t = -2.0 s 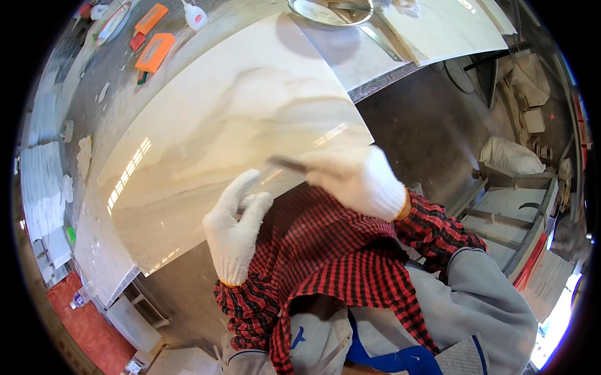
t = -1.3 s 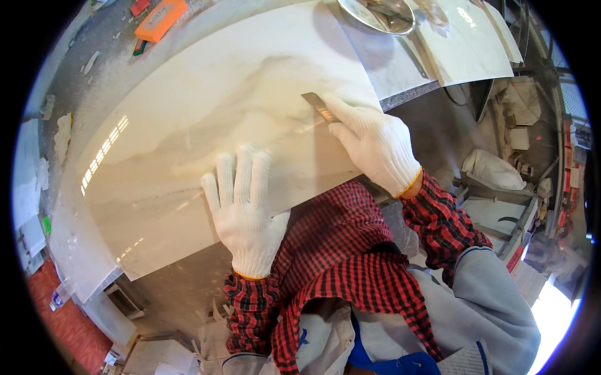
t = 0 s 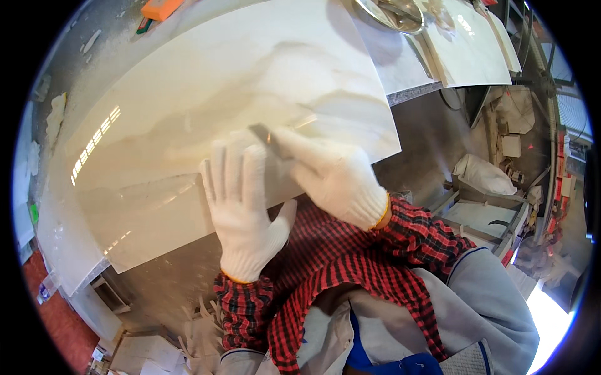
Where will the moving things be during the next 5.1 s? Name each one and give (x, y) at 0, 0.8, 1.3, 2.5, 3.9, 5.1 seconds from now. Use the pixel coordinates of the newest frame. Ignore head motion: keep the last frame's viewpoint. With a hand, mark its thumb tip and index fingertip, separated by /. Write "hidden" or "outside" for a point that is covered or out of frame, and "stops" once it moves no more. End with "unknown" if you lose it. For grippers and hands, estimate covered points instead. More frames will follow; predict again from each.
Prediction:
flat steel scraper blade: (269, 141) (283, 166) (241, 186) (318, 173) (330, 178) (371, 166)
flat steel scraper blade: (420, 58) (420, 58) (420, 58) (412, 80) (317, 201) (410, 59)
left hand: (275, 197)/(257, 147) (298, 209)/(277, 182) (269, 198)/(278, 181) (323, 194)/(328, 189) (331, 202)/(336, 213) (375, 200)/(370, 200)
right hand: (291, 161)/(281, 130) (306, 205)/(292, 151) (398, 130)/(403, 100) (422, 99)/(420, 84) (348, 195)/(349, 195) (373, 183)/(365, 176)

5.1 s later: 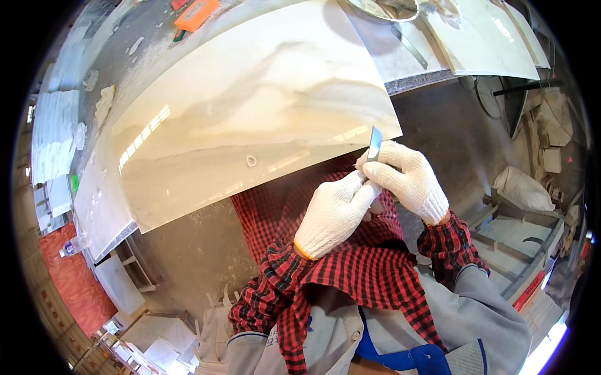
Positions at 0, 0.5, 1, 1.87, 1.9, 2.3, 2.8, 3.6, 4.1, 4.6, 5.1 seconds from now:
flat steel scraper blade: (373, 150) (430, 110) (387, 115) (387, 105) (386, 105) (355, 98) (325, 87) (318, 85) (300, 88) (404, 122) (381, 116)
left hand: (375, 183)/(375, 186) (371, 131)/(357, 91) (239, 176)/(213, 153) (338, 121)/(331, 85) (333, 117)/(326, 81) (338, 183)/(339, 164) (330, 185)/(332, 168) (334, 178)/(330, 167) (335, 181)/(331, 169) (323, 182)/(326, 167) (324, 180)/(327, 166)
right hand: (373, 165)/(370, 161) (429, 119)/(410, 130) (391, 120)/(381, 129) (394, 122)/(389, 115) (394, 123)/(389, 115) (365, 116)/(363, 100) (334, 106)/(337, 88) (325, 102)/(326, 83) (312, 106)/(312, 85) (406, 144)/(410, 119) (390, 136)/(391, 112)

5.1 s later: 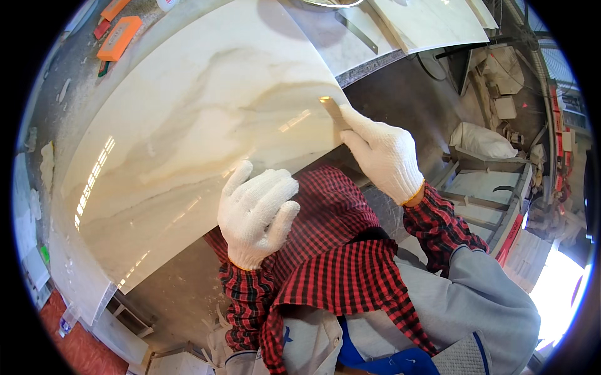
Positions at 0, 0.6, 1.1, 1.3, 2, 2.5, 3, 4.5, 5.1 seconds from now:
flat steel scraper blade: (334, 113) (255, 185) (249, 217) (250, 222) (305, 169) (270, 198) (281, 164) (288, 136) (272, 136)
left hand: (290, 199)/(290, 184) (242, 249)/(250, 218) (246, 219)/(206, 198) (241, 218)/(199, 201) (283, 213)/(288, 198) (237, 226)/(228, 211) (242, 173)/(228, 143) (137, 239)/(113, 246) (181, 210)/(159, 196)
right hand: (348, 133)/(344, 107) (285, 193)/(269, 177) (284, 234)/(260, 213) (284, 235)/(260, 212) (321, 187)/(310, 163) (300, 199)/(282, 181) (309, 176)/(292, 152) (311, 155)/(297, 131) (299, 147)/(284, 128)

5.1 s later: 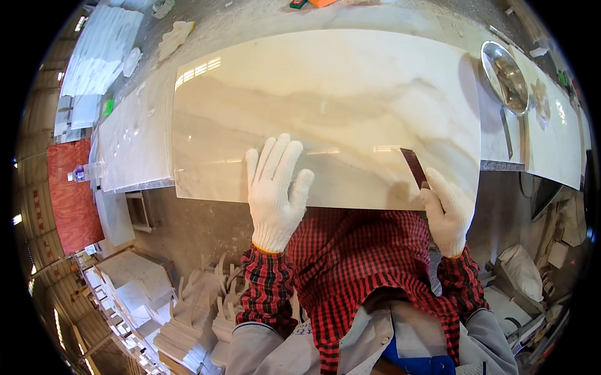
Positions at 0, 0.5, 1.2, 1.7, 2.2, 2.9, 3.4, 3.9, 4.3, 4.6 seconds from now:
flat steel scraper blade: (415, 170) (415, 174) (409, 177) (411, 173) (406, 176) (420, 154) (204, 251) (191, 233) (197, 234) (201, 188)
left hand: (304, 172)/(295, 147) (302, 170)/(291, 147) (181, 146)/(164, 132) (187, 111)/(174, 95) (229, 73)/(223, 69) (151, 241)/(155, 194) (175, 286)/(167, 244) (197, 273)/(197, 240) (212, 261)/(216, 232) (225, 251)/(230, 222)
right hand: (427, 192)/(429, 172) (426, 197)/(427, 183) (422, 202)/(422, 186) (424, 199)/(423, 182) (418, 200)/(418, 188) (417, 188)/(425, 152) (217, 269)/(219, 265) (206, 261)/(206, 253) (200, 258)/(196, 249) (204, 226)/(200, 215)

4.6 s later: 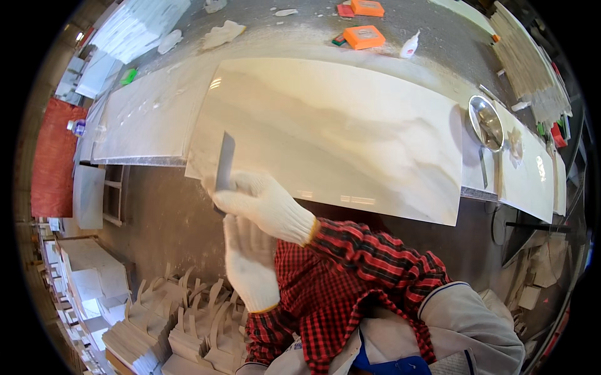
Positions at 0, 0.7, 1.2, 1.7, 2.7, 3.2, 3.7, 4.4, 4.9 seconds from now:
cream veined marble slab: (333, 133) (333, 133) (334, 142) (338, 156) (335, 159) (335, 156) (334, 155) (339, 160) (340, 159)
flat steel scraper blade: (224, 164) (337, 153) (475, 194) (466, 199) (456, 210) (457, 212) (456, 213) (458, 206) (463, 182)
left hand: (225, 237)/(231, 215) (257, 210)/(275, 188) (183, 174)/(174, 171) (186, 195)/(182, 190) (194, 205)/(182, 199) (198, 206)/(186, 199) (196, 206)/(186, 198) (192, 213)/(183, 206) (193, 211)/(182, 208)
right hand: (219, 200)/(212, 192) (322, 187)/(318, 179) (457, 198)/(458, 188) (455, 203)/(450, 205) (444, 212)/(447, 204) (443, 214)/(442, 210) (441, 215)/(442, 211) (446, 210)/(448, 204) (449, 192)/(448, 187)

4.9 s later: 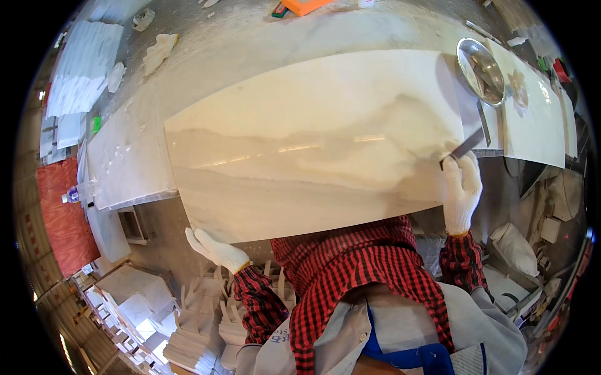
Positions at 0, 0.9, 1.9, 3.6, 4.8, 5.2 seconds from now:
flat steel scraper blade: (463, 148) (324, 62) (282, 46) (309, 125) (443, 90) (484, 78)
left hand: (198, 232)/(188, 229) (186, 246)/(177, 240) (193, 114)/(182, 99) unknown
right hand: (447, 161)/(446, 154) (331, 75)/(313, 85) (277, 62)/(271, 65) (321, 141)/(314, 118) (452, 110)/(452, 89) (493, 94)/(493, 80)

